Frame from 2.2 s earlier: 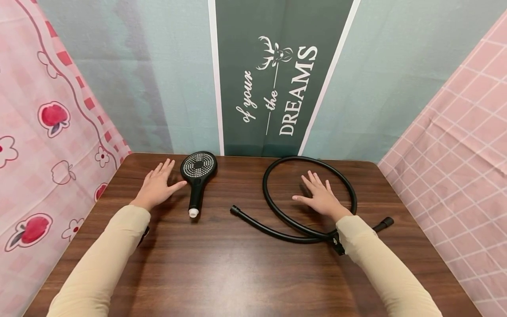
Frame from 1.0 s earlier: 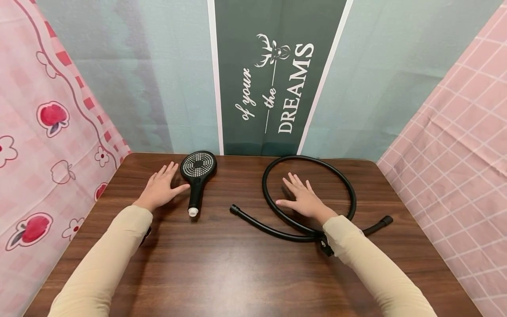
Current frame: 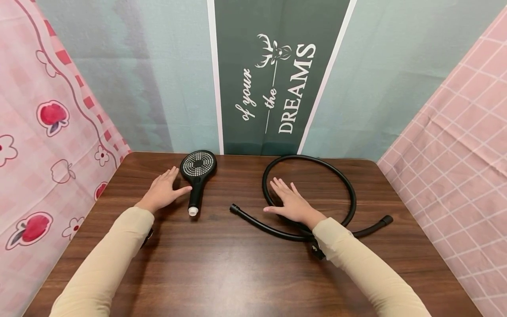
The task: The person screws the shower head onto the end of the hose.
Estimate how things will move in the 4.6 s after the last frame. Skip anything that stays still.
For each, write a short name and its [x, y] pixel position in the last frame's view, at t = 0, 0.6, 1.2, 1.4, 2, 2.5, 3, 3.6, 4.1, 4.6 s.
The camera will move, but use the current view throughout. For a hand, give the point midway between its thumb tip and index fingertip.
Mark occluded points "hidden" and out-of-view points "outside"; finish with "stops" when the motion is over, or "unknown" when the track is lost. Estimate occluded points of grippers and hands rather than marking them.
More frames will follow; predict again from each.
right hand: [272, 197] [268, 198] [265, 200] [264, 202] [258, 204] unknown

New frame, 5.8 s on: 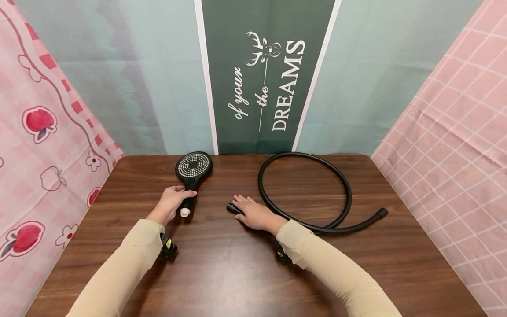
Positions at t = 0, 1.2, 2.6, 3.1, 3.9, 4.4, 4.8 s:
black handheld shower head: [193, 176] [193, 176] [194, 175] [195, 176] [191, 165] [179, 156] [171, 149]
left hand: [191, 190] [196, 193] [201, 189] [202, 187] [202, 173] [197, 166] [194, 159]

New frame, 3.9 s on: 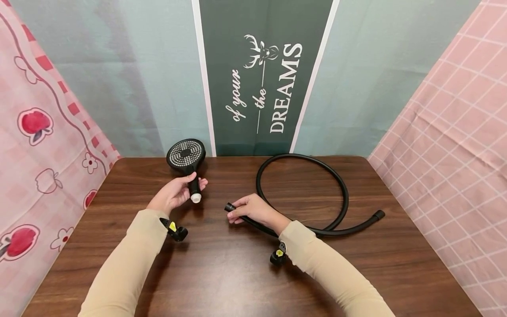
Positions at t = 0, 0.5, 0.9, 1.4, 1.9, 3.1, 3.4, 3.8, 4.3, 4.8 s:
black handheld shower head: [189, 166] [176, 158] [168, 150] [160, 141] [159, 137] [169, 142] [171, 141] [173, 141] [177, 142] [178, 141]
left hand: [200, 175] [195, 168] [192, 161] [191, 153] [194, 150] [204, 154] [207, 155] [209, 155] [213, 158] [215, 158]
right hand: [231, 216] [233, 214] [234, 208] [237, 199] [238, 195] [241, 188] [241, 188] [239, 191] stops

